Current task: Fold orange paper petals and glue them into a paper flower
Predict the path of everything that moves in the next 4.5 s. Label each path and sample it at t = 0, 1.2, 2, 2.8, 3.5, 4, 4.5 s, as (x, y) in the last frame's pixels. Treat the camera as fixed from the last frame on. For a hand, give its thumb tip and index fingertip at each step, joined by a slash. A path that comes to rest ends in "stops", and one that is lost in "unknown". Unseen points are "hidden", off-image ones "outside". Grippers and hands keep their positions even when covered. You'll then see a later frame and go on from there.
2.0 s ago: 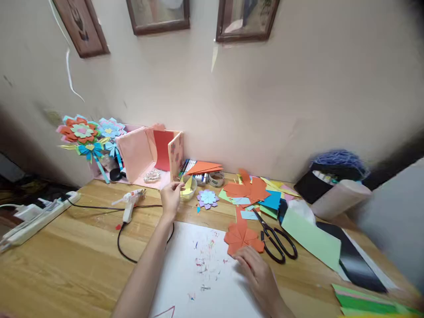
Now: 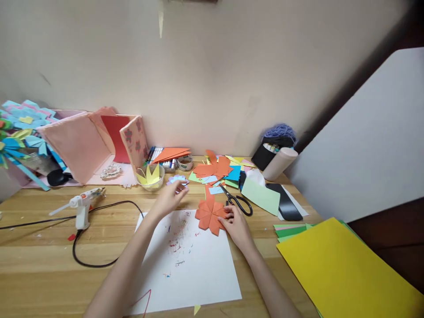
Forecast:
large orange paper flower: (211, 215) (220, 215) (220, 216) (220, 221) (220, 225) (221, 220) (218, 217)
left hand: (189, 190)/(189, 184) (222, 210)/(219, 211) (222, 212)/(218, 213) (223, 216)/(219, 214) (225, 221)/(220, 217) (226, 218)/(221, 216) (223, 215)/(214, 205)
right hand: (221, 215)/(224, 210) (224, 212)/(221, 209) (226, 215)/(222, 215) (224, 214)/(221, 212) (226, 211)/(223, 216) (228, 208)/(225, 212) (226, 214)/(223, 207)

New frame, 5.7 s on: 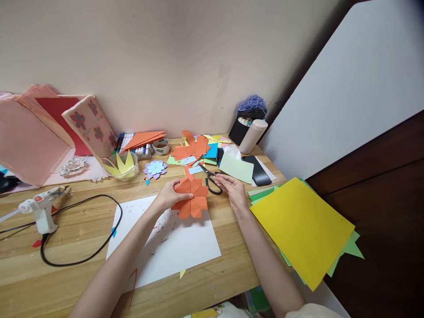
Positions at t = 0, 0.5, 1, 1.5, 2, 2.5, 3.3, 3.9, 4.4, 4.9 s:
large orange paper flower: (190, 197) (191, 193) (194, 198) (165, 211) (151, 214) (146, 212) (147, 210) (148, 209) (147, 207) (143, 210)
left hand: (195, 195)/(191, 186) (193, 188)/(190, 179) (196, 196)/(188, 188) (165, 214)/(157, 206) (150, 216)/(144, 205) (143, 213)/(138, 206) (140, 211)/(143, 205) (143, 211)/(143, 208) (140, 209)/(141, 205) (138, 210)/(140, 208)
right hand: (218, 178)/(217, 175) (202, 189)/(204, 193) (195, 196)/(196, 191) (187, 206)/(187, 206) (148, 214)/(155, 205) (164, 189)/(165, 193) (147, 215)/(152, 201) (147, 221)/(148, 209) (153, 220)/(151, 210) (146, 215)/(146, 216)

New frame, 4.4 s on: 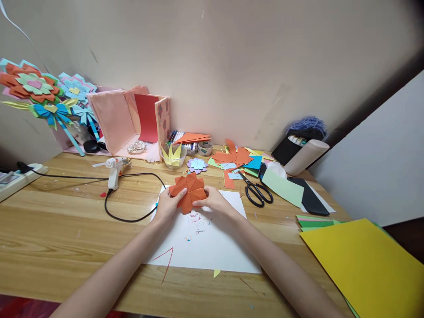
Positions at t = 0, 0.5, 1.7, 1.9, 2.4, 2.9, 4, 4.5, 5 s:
large orange paper flower: (188, 192) (186, 193) (191, 204) (191, 204) (191, 204) (191, 204) (187, 197) (182, 192) (182, 191)
left hand: (188, 188)/(185, 187) (186, 188)/(185, 189) (168, 183)/(167, 177) (169, 183)/(167, 182) (168, 181)/(167, 185) (166, 179)/(171, 181) (190, 192)/(190, 190) (183, 186)/(183, 184) (174, 182)/(180, 180)
right hand: (194, 204)/(193, 195) (191, 196)/(190, 197) (177, 147)/(172, 145) (178, 158)/(173, 160) (169, 261)/(173, 261) (177, 142)/(175, 144) (200, 185)/(197, 186) (194, 168)/(200, 166) (201, 167)/(201, 165)

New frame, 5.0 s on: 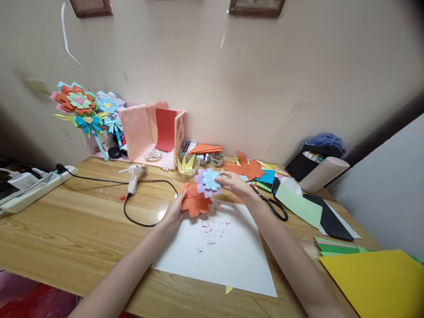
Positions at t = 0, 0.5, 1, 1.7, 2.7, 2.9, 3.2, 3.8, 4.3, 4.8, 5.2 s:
purple paper flower: (207, 183) (199, 199) (198, 197) (198, 196) (199, 199) (199, 197) (198, 196) (198, 196) (199, 197) (202, 203) (203, 204)
small light blue paper flower: (210, 180) (202, 195) (200, 194) (200, 191) hidden hidden hidden hidden hidden hidden hidden
left hand: (189, 190)/(193, 189) (190, 188)/(198, 189) (199, 196)/(200, 190) (196, 189)/(200, 188) (193, 190)/(197, 191) (193, 189)/(198, 190) (196, 193)/(199, 191) (198, 195)/(198, 192) (199, 196)/(199, 194) (202, 201)/(201, 196) (203, 202)/(203, 197)
right hand: (215, 178)/(214, 176) (204, 195)/(209, 189) (204, 192)/(209, 184) (205, 190)/(209, 187) (204, 191)/(209, 188) (205, 191)/(210, 186) (205, 191)/(209, 185) (206, 190)/(209, 189) (206, 185)/(208, 185) (202, 188)/(202, 190) (204, 189)/(205, 191)

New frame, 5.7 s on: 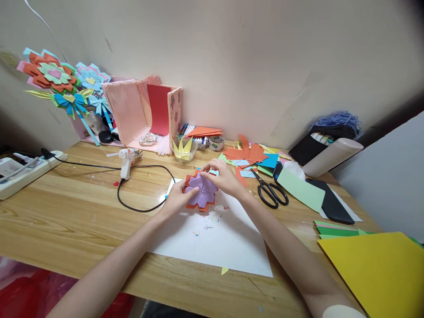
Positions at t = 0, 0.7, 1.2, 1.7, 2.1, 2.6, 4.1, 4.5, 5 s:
large orange paper flower: (200, 191) (202, 194) (201, 191) (198, 183) (202, 190) (198, 193) (194, 183) stops
purple paper flower: (201, 191) (203, 193) (202, 191) (199, 187) (203, 191) (198, 191) (194, 182) stops
small light blue paper flower: (214, 173) (214, 173) (214, 173) (214, 173) (214, 173) (214, 173) (194, 179) stops
left hand: (201, 189)/(201, 184) (203, 190)/(203, 186) (201, 188)/(202, 183) (194, 189)/(200, 181) (200, 189)/(200, 183) (197, 185)/(198, 186) (186, 173)/(195, 177) (192, 178)/(194, 176) (192, 178)/(192, 175)
right hand: (201, 173)/(202, 174) (202, 176)/(205, 178) (203, 175)/(204, 179) (205, 177)/(210, 177) (203, 175)/(204, 179) (222, 157)/(219, 162) (199, 177)/(203, 177) stops

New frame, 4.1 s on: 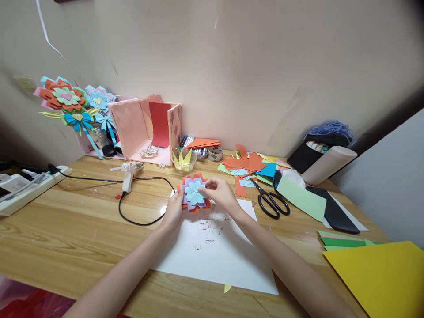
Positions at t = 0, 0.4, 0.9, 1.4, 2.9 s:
left hand: (186, 185)/(195, 188) (193, 190)/(194, 187) (192, 190)/(193, 186) (188, 186)/(197, 187) (194, 191)/(196, 188)

